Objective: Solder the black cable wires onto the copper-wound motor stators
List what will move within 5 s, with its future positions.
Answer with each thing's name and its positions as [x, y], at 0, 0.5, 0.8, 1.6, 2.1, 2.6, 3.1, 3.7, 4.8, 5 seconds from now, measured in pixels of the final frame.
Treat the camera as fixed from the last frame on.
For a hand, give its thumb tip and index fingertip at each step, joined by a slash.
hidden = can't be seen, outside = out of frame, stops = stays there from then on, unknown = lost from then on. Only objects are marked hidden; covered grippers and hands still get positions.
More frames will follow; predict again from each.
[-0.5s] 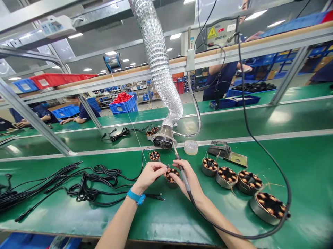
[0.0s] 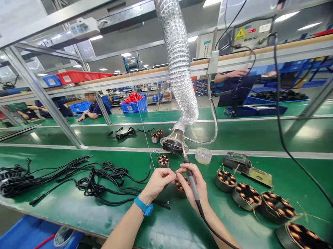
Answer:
soldering iron: [191, 178] [189, 182] [185, 180] [189, 181] [207, 191] [204, 191] [205, 191] [203, 193] [207, 194] [207, 194]
black power cable: [100, 184] [103, 183] stops
left hand: [177, 175]/[175, 183] [174, 172]/[174, 176] [175, 177]/[175, 180] [174, 174]/[171, 179] [171, 173]/[171, 178] stops
right hand: [180, 174]/[183, 167] [179, 177]/[182, 172] [174, 181]/[177, 172] [182, 177]/[180, 170] [194, 183]/[188, 186] [190, 183]/[185, 185] [191, 182]/[186, 185] [189, 185]/[185, 188] [193, 185]/[189, 187] [193, 184]/[189, 187]

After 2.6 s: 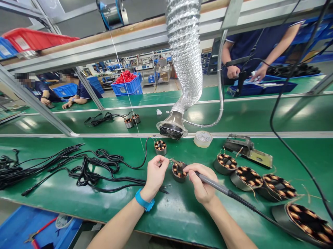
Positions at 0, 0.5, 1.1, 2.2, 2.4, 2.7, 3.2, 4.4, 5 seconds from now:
soldering iron: [207, 180] [207, 178] [206, 181] [210, 183] [210, 183] [210, 183] [189, 169] [220, 185] [218, 181]
right hand: [191, 171]/[185, 173] [192, 169]/[186, 172] [189, 173]/[185, 176] [194, 173]/[189, 176] [194, 172]/[190, 176] [195, 173]/[190, 176] [179, 163]/[175, 155] [201, 171]/[193, 175] [199, 169]/[190, 174]

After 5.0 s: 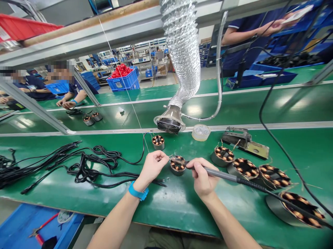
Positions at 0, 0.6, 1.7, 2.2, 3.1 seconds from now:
soldering iron: [214, 173] [217, 174] [182, 165] [183, 166] [190, 168]
right hand: [196, 162]/[188, 167] [199, 162]/[190, 167] [175, 159]/[170, 152] [175, 160]/[171, 153] [177, 165]/[177, 158]

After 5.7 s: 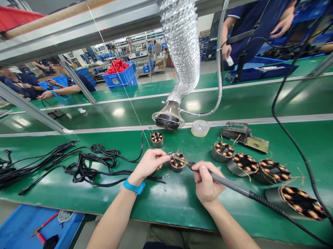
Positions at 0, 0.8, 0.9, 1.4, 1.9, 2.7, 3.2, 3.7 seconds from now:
soldering iron: [217, 178] [219, 178] [219, 178] [186, 163] stops
left hand: [171, 157]/[167, 162] [171, 157]/[168, 162] [171, 157]/[168, 162] [173, 156]/[169, 162] [169, 162]/[164, 160] [172, 154]/[168, 162] [172, 152]/[171, 158] [172, 150]/[167, 162]
right hand: [202, 166]/[194, 169] [203, 164]/[194, 166] [202, 164]/[194, 165] [175, 163]/[177, 150] stops

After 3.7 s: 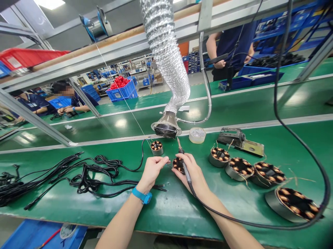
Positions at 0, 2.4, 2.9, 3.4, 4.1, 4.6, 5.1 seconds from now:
soldering iron: [185, 168] hidden hidden hidden [212, 155] [195, 171] [195, 168]
copper-wound motor stator: [157, 148] [128, 121] [110, 127] stops
copper-wound motor stator: [178, 165] [135, 121] [117, 128] stops
copper-wound motor stator: [219, 157] hidden hidden hidden [223, 161] [187, 168] [184, 168]
black power cable: [107, 164] [107, 164] [114, 163] [113, 115] [96, 133] stops
black power cable: [96, 176] [101, 169] [104, 166] [108, 116] [91, 136] stops
left hand: [170, 157]/[166, 169] [147, 122]/[142, 121] [98, 171]/[110, 157] [101, 112]/[105, 108] [156, 178]/[157, 181] [171, 159]/[172, 159] [176, 164]/[177, 171]

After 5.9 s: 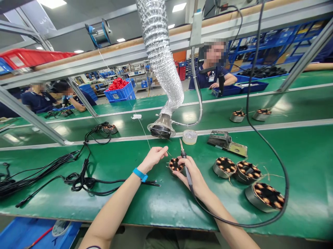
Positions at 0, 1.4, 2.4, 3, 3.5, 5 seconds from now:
soldering iron: [186, 166] [206, 166] [195, 177] [187, 172] [186, 172] [185, 168]
copper-wound motor stator: [176, 165] [165, 149] stops
copper-wound motor stator: [224, 167] [219, 169] [180, 174] [177, 172] [177, 171] [172, 166]
black power cable: [80, 181] [80, 181] [80, 181] [80, 181] [80, 181] [90, 178]
left hand: [168, 148]/[166, 157] [166, 159]/[161, 154] [168, 163]/[169, 170] [167, 156]/[167, 165] [169, 159]/[169, 169] [163, 196]/[163, 192]
right hand: [176, 170]/[178, 165] [199, 168]/[200, 165] [185, 175]/[188, 171] [177, 175]/[179, 169] [176, 175]/[178, 169] [172, 170]/[176, 162]

